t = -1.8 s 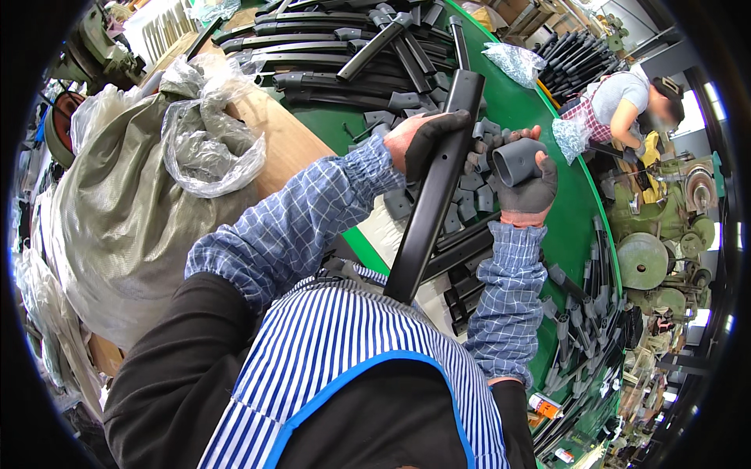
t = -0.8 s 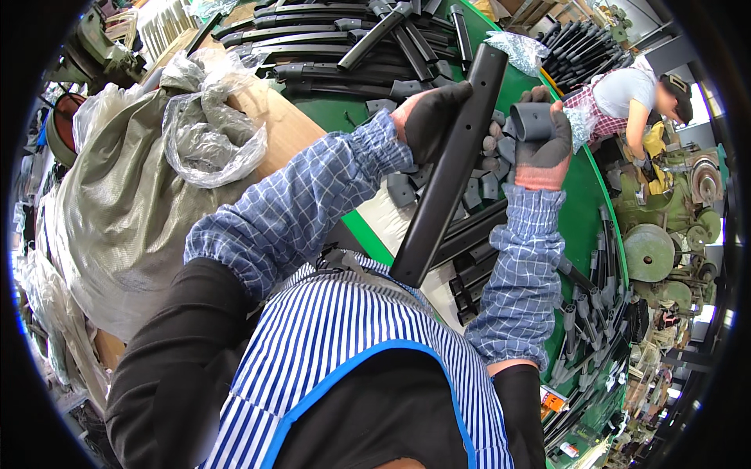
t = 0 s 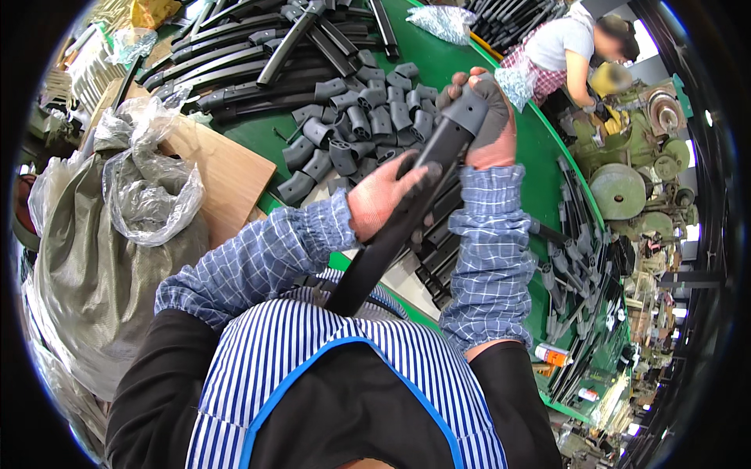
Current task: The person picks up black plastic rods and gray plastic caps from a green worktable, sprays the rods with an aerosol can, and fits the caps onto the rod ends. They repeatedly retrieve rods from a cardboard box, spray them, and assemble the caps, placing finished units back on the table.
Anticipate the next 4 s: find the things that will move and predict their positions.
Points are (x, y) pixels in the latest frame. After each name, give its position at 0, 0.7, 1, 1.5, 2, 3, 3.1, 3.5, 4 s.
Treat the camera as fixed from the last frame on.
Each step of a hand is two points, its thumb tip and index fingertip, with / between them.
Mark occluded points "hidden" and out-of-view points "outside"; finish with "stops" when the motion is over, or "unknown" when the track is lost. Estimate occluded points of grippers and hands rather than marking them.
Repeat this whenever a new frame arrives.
black plastic rod: (399, 217) (339, 167) (236, 191) (245, 160) (279, 128) (324, 98) (330, 97) (349, 103) (430, 126)
gray plastic elbow cap: (467, 111) (359, 54) (258, 109) (263, 126) (311, 104) (350, 80) (355, 78) (378, 89) (462, 51)
gray plastic elbow cap: hidden hidden hidden hidden hidden hidden hidden (457, 177) (483, 267)
left hand: (430, 170)/(436, 163) (358, 155)/(348, 140) (253, 178)/(239, 170) (249, 188)/(232, 164) (274, 154)/(268, 121) (312, 129)/(313, 105) (321, 127)/(322, 102) (335, 129)/(335, 104) (443, 155)/(436, 122)
right hand: (478, 84)/(476, 75) (421, 153)/(411, 148) (362, 193)/(366, 177) (280, 103)/(270, 95) (319, 153)/(324, 136) (345, 115)/(341, 105) (351, 114)/(347, 103) (451, 172)/(471, 157) (470, 262)/(478, 248)

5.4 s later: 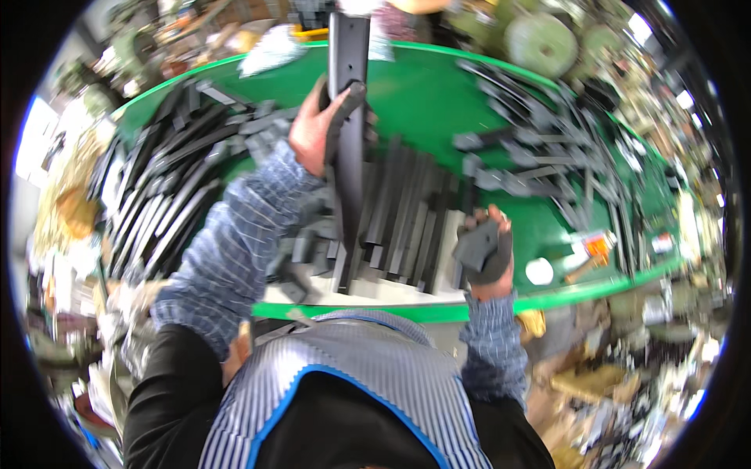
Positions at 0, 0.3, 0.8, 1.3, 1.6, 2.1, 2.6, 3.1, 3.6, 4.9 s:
black plastic rod: (349, 129) (271, 225) (274, 231) (274, 227) (288, 229) (323, 247) (313, 257) (319, 219) (487, 266) hidden
gray plastic elbow cap: (476, 246) (369, 314) (403, 264) (343, 146) (332, 112) (311, 120) (306, 137) (282, 104) (504, 197) hidden
left hand: (356, 90)/(363, 91) (231, 164)/(260, 156) (233, 176)/(266, 155) (238, 170)/(277, 162) (261, 168)/(289, 176) (317, 202)/(331, 182) (307, 209)/(321, 193) (298, 166)/(324, 168) (411, 220)/(406, 190) (264, 195)/(302, 189)
right hand: (511, 226)/(490, 209) (381, 288)/(368, 292) (400, 235)/(391, 227) (347, 111)/(333, 113) (335, 76)/(325, 78) (298, 94)/(298, 87) (290, 118)/(288, 112) (309, 228)/(332, 173) (476, 276)/(499, 260) (297, 165)/(296, 162)

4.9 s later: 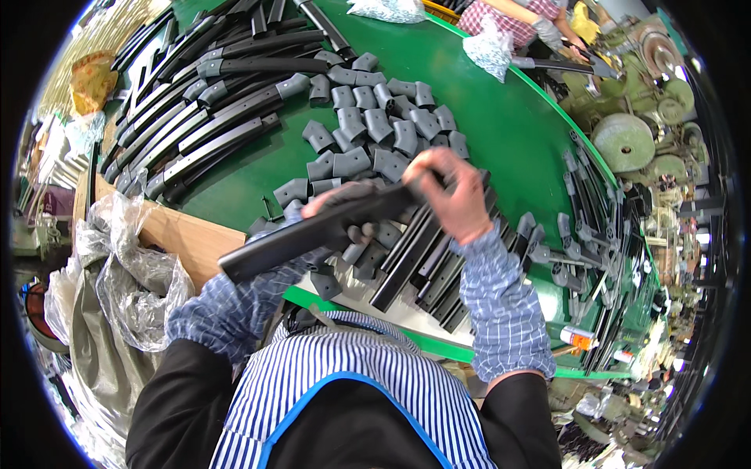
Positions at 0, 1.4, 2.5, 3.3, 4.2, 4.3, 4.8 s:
black plastic rod: (334, 225) (398, 287) (481, 289) (482, 287) hidden hidden hidden
gray plastic elbow cap: (432, 182) (471, 153) (534, 232) (531, 228) hidden hidden hidden
black plastic rod: hidden hidden hidden (455, 240) (324, 184) (328, 187) (414, 270)
gray plastic elbow cap: hidden hidden hidden hidden (421, 167) (423, 166) (518, 172)
left hand: (358, 188)/(400, 200) (424, 250)/(434, 211) (444, 235)/(448, 221) (423, 291)/(444, 279) (275, 134)/(336, 137) (280, 135)/(344, 139) (417, 255)/(434, 241)
right hand: (418, 180)/(417, 174) (476, 120)/(479, 92) (503, 270)/(503, 265) (465, 276)/(477, 273) (405, 161)/(407, 143) (413, 161)/(413, 140) (541, 157)/(545, 146)

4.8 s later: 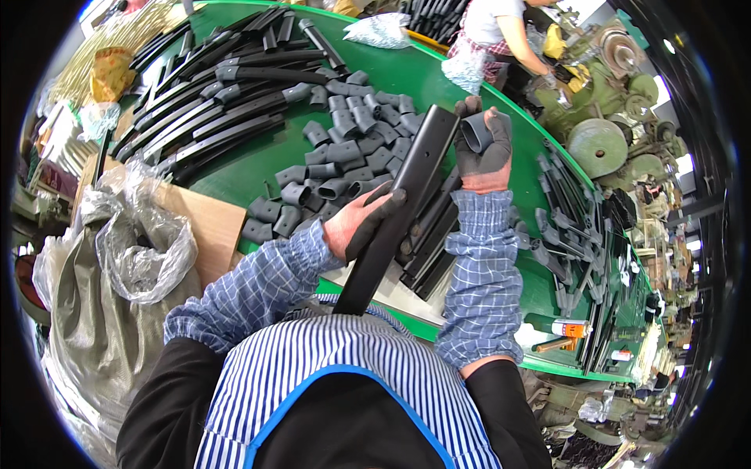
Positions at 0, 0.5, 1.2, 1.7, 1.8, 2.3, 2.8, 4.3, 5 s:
black plastic rod: (397, 211) (410, 217) (391, 205) (398, 231) (394, 234) (401, 217) (469, 268) hidden hidden
gray plastic elbow cap: (476, 131) (507, 130) (470, 98) (444, 120) (443, 130) (457, 128) (505, 212) hidden hidden
black plastic rod: hidden hidden hidden hidden hidden hidden (429, 233) (420, 198) (436, 226)
gray plastic elbow cap: hidden hidden hidden hidden hidden hidden hidden (497, 117) (520, 148)
left hand: (398, 190)/(413, 191) (412, 201)/(428, 203) (376, 135)/(426, 160) (410, 197)/(419, 211) (408, 200)/(416, 209) (400, 183)/(410, 200) (435, 237)/(442, 237) (419, 164)/(441, 180) (440, 221)/(439, 202)
right hand: (491, 115)/(495, 110) (525, 120)/(519, 108) (490, 82)/(497, 77) (450, 95)/(449, 85) (450, 102)/(450, 92) (441, 145)/(433, 144) (490, 240)/(497, 239) (512, 102)/(523, 95) (546, 134)/(545, 126)

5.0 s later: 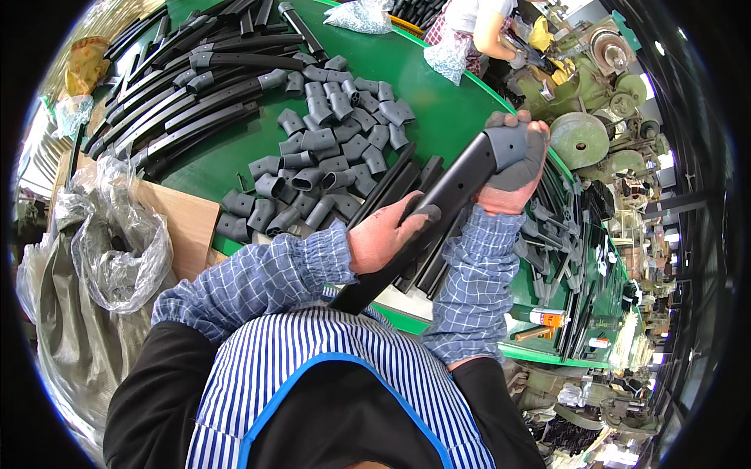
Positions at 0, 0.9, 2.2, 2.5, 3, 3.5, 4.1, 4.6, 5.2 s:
black plastic rod: (417, 223) (382, 232) (452, 242) hidden hidden hidden hidden hidden hidden
gray plastic elbow cap: (507, 147) (452, 149) (477, 183) hidden hidden hidden hidden hidden hidden
black plastic rod: hidden hidden (439, 212) (321, 119) (328, 151) (361, 213) (392, 232) (373, 234) (466, 260)
gray plastic elbow cap: hidden hidden hidden (390, 142) (412, 186) (474, 206) (458, 130) (441, 137) (503, 204)
left hand: (421, 219)/(419, 198) (382, 205)/(392, 225) (427, 227)/(448, 217) (319, 70)/(328, 78) (314, 91)/(345, 94) (377, 146)/(394, 159) (422, 212)/(428, 184) (396, 181)/(403, 198) (426, 231)/(428, 230)
right hand: (536, 133)/(535, 125) (468, 130)/(474, 122) (460, 195)/(468, 186) (393, 154)/(393, 135) (413, 196)/(408, 177) (497, 205)/(502, 182) (470, 109)/(474, 100) (468, 117)/(462, 107) (468, 252)/(481, 244)

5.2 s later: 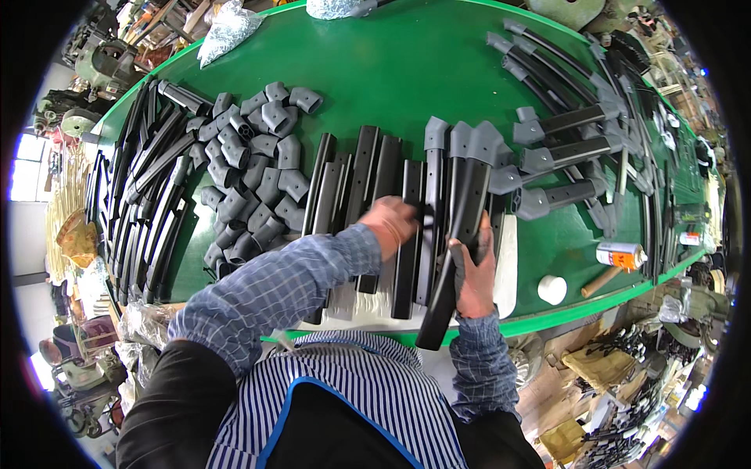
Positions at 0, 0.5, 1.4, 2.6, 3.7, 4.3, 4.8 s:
black plastic rod: (456, 252) (411, 225) hidden hidden hidden hidden hidden
gray plastic elbow cap: (483, 143) (417, 125) hidden hidden hidden (403, 139) hidden
black plastic rod: (407, 240) (337, 243) (224, 214) (226, 294) (248, 328) (409, 232) (387, 230)
gray plastic elbow cap: hidden (303, 100) (298, 97) (178, 174) (151, 282) (456, 138) (382, 136)
black plastic rod: hidden hidden hidden hidden hidden (369, 212) (381, 233)
left hand: (399, 226)/(405, 220) (343, 255)/(344, 250) (196, 191)/(217, 179) (162, 255)/(199, 226) (208, 273)/(240, 269) (362, 224)/(367, 220) (399, 259)/(402, 253)
right hand: (452, 244)/(476, 215) (402, 222)/(426, 191) (317, 105)/(301, 85) (166, 112)/(167, 90) (156, 209)/(155, 197) (428, 178)/(432, 170) (399, 153)/(399, 130)

